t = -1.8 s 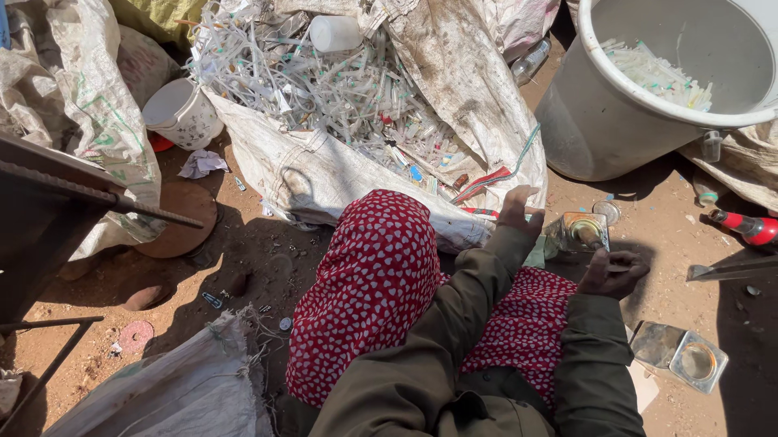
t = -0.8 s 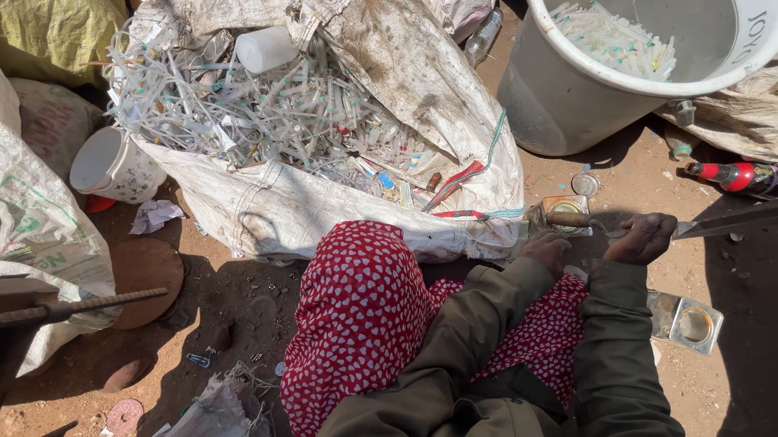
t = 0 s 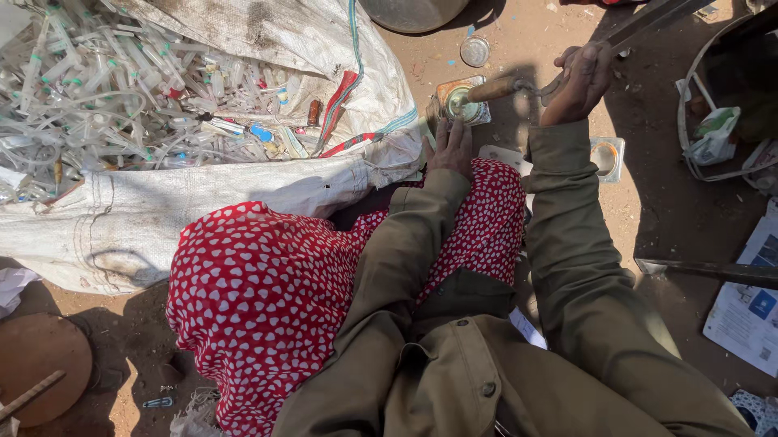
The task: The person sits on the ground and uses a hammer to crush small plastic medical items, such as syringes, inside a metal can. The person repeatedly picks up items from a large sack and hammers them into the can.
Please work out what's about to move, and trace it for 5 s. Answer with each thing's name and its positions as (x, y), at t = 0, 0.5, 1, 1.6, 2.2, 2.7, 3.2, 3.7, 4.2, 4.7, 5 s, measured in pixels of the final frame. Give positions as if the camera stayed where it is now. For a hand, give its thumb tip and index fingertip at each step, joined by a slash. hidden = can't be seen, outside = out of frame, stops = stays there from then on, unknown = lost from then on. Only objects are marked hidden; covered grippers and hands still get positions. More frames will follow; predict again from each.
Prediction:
wooden-handled trowel: (537, 91) (550, 58) (526, 60) (484, 94) (487, 91) (475, 80) (472, 79) (487, 85) (502, 82) (548, 175) (546, 177)
left hand: (468, 154)/(469, 127) (467, 138)/(469, 118) (466, 139)/(469, 117) (468, 139)/(467, 119) (461, 141)/(466, 119) (468, 142)/(465, 122) (464, 138)/(467, 117) (466, 138)/(471, 118) (467, 141)/(473, 120) (473, 116)/(474, 114) (480, 120)/(477, 113)
right hand: (593, 47)/(576, 62) (585, 27)/(572, 41) (558, 52)/(555, 60) (518, 73)/(517, 78) (497, 67)/(498, 75) (486, 64)/(490, 73) (480, 59)/(487, 64) (499, 53)/(511, 60) (507, 62)/(516, 65) (590, 167)/(594, 170) (586, 170)/(589, 172)

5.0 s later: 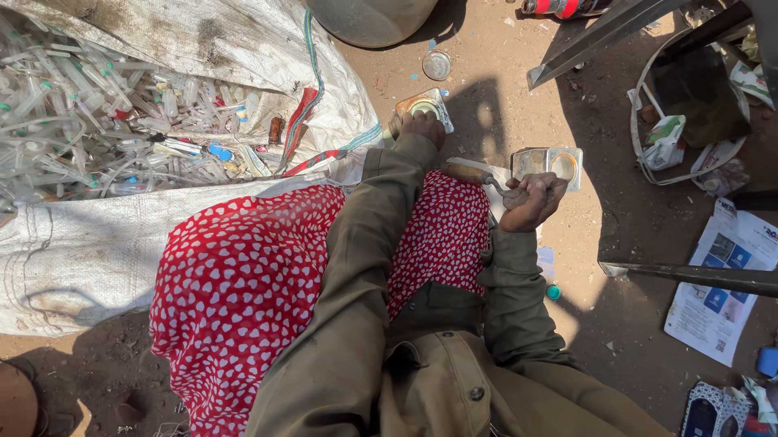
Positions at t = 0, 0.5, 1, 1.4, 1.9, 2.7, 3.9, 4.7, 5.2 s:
wooden-handled trowel: (502, 191) (503, 175) (477, 87) (489, 56) (481, 75) (453, 96) (458, 109) (464, 198) (463, 201)
round gold lid: (424, 112) (419, 116) (419, 116) (419, 116) (419, 116) (419, 116) (419, 116) (419, 112) (405, 95)
left hand: (435, 136)/(433, 129) (429, 150)/(426, 134) (412, 146)/(413, 132) (415, 145)/(415, 132) (416, 146)/(417, 132) (417, 149)/(417, 136) (420, 141)/(419, 127) (431, 137)/(423, 130) (399, 100)/(393, 92)
right hand: (538, 181)/(542, 183) (542, 163)/(543, 165) (484, 83)/(490, 87) (510, 68)/(515, 65) (497, 77)/(503, 78) (464, 72)/(472, 76) (469, 82)/(477, 86) (507, 191)/(505, 191) (503, 191)/(499, 192)

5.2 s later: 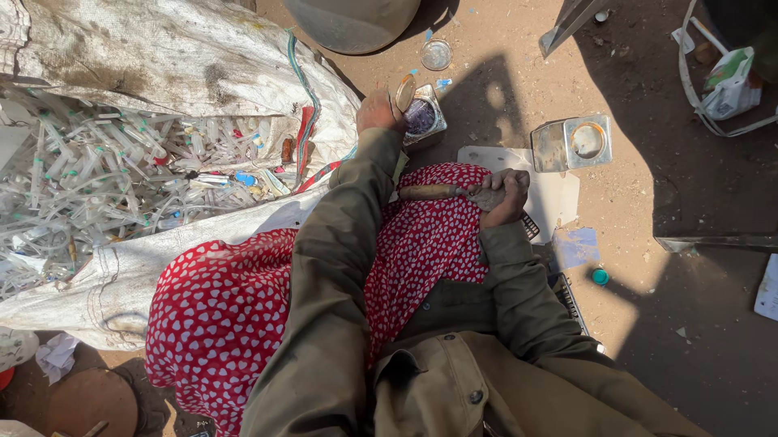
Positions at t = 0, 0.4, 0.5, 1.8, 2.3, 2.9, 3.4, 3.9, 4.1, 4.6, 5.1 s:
wooden-handled trowel: (469, 194) (470, 195) (475, 194) (435, 67) (458, 76) (501, 89) (474, 115) (455, 127) (472, 98) (462, 129) (510, 65)
square metal tin: (421, 118) (423, 114) (418, 115) (423, 109) (420, 106) (421, 105) (427, 103) (432, 103) (431, 108) stops
round gold lid: (405, 93) (457, 122) stops
round silver lid: (435, 55) (435, 55) (435, 55) (453, 51) (427, 111) (428, 107) (434, 101) (438, 101) (439, 105) stops
left hand: (395, 101)/(388, 95) (427, 137)/(406, 77) (423, 148)/(396, 89) (428, 145)/(399, 88) (428, 140)/(414, 94) (431, 136)/(419, 100) (438, 136)/(425, 102) (438, 138)/(421, 108) (440, 138)/(421, 109) (439, 136)/(420, 105) (434, 140)/(424, 111)
right hand: (510, 178)/(507, 180) (512, 176)/(510, 177) (520, 172)/(518, 173) (459, 63)/(462, 61) (444, 114)/(444, 100) (494, 109)/(509, 106) (473, 144)/(488, 125) (460, 152)/(469, 133) (480, 138)/(482, 116) (467, 143)/(479, 155) (519, 21)/(516, 38)

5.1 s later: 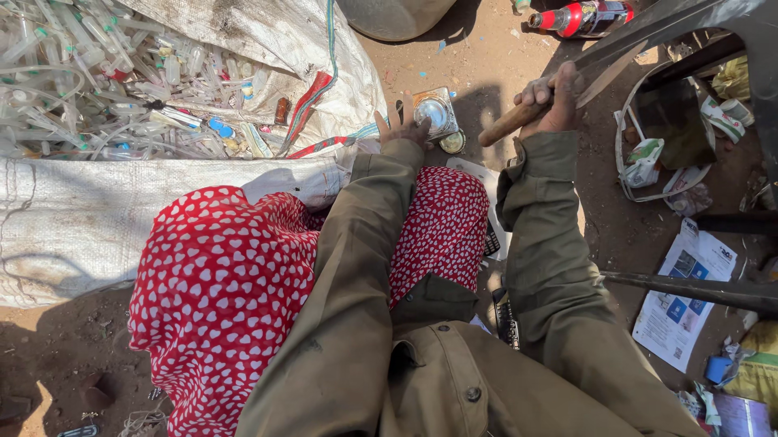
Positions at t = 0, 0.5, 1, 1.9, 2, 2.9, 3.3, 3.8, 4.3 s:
wooden-handled trowel: (547, 100) (476, 76) (506, 73) (506, 53) (517, 41) (485, 58) (534, 95) (547, 199) (548, 199)
square metal tin: (433, 114) (426, 105) (425, 111) (424, 110) (422, 98) (421, 102) (423, 103) (432, 106) (431, 103)
round silver lid: (430, 115) (424, 103) (424, 110) (421, 107) (420, 97) (421, 99) (422, 102) (432, 107) (431, 105)
left hand: (431, 146)/(428, 116) (426, 141)/(424, 112) (425, 138)/(423, 108) (423, 138)/(422, 110) (422, 135)/(421, 106) (420, 130)/(421, 103) (423, 137)/(419, 114) (438, 130)/(431, 126) (435, 129)/(432, 125)
right hand: (574, 65)/(559, 78) (499, 43)/(480, 66) (529, 39)/(505, 60) (530, 22)/(505, 43) (536, 22)/(508, 45) (483, 35)/(471, 50) (557, 72)/(536, 88) (566, 176)/(549, 190) (567, 176)/(549, 190)

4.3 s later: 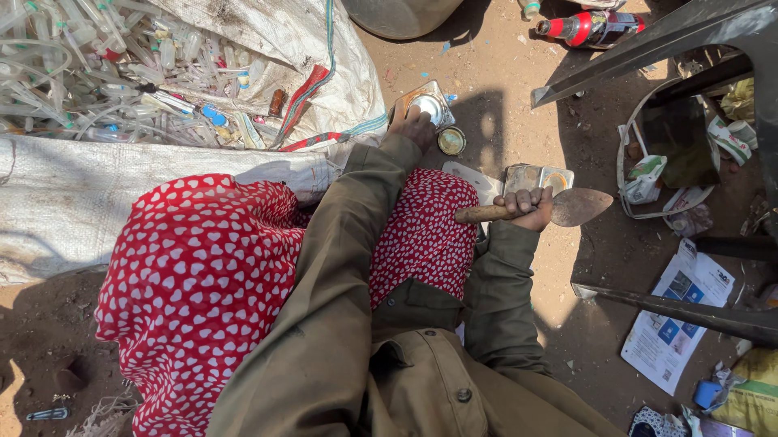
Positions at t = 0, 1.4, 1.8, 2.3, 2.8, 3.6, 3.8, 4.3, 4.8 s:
wooden-handled trowel: (535, 210) (453, 65) (486, 65) (537, 93) (531, 87) (572, 59) (479, 88) (466, 93) (466, 88)
left hand: (428, 133)/(426, 130) (425, 139)/(403, 83) (430, 140)/(407, 81) (436, 153)/(408, 103) (433, 147)/(422, 100) (422, 133)/(426, 110) (423, 131)/(428, 103) (427, 144)/(425, 112) (426, 140)/(424, 109)
right hand: (555, 188)/(537, 201) (463, 37)/(447, 68) (506, 38)/(527, 21) (561, 68)/(536, 85) (557, 59)/(526, 77) (567, 34)/(541, 51) (483, 55)/(470, 74) (469, 64)/(462, 78) (462, 73)/(458, 76)

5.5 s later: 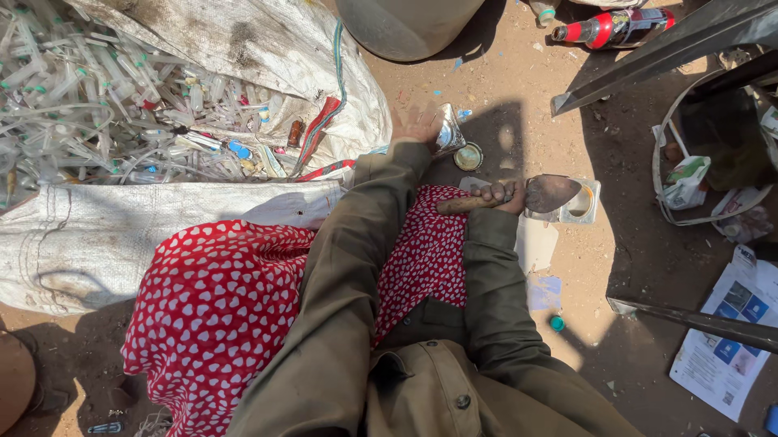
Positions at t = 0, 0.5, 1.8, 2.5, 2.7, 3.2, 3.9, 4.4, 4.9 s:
wooden-handled trowel: (508, 198) (505, 195) (466, 85) (539, 80) (444, 89) (467, 76) (513, 204) stops
square metal tin: (442, 131) (446, 140) (417, 131) (421, 125) (416, 117) (417, 121) (437, 123) stops
round silver lid: (440, 132) (444, 139) (416, 130) (421, 125) (415, 119) (414, 119) (434, 125) stops
left hand: (430, 133)/(441, 113) (443, 128)/(450, 112) (424, 151)/(411, 125) (424, 155)/(416, 127) (425, 152)/(417, 125) (422, 152)/(414, 126) (438, 159)/(434, 103) (442, 157)/(432, 102) (447, 154)/(424, 101)
right hand: (523, 179)/(510, 193) (522, 177)/(506, 189) (478, 54)/(464, 74) (538, 65)/(513, 81) (447, 54)/(435, 79) (476, 49)/(465, 72) (530, 183)/(515, 199) stops

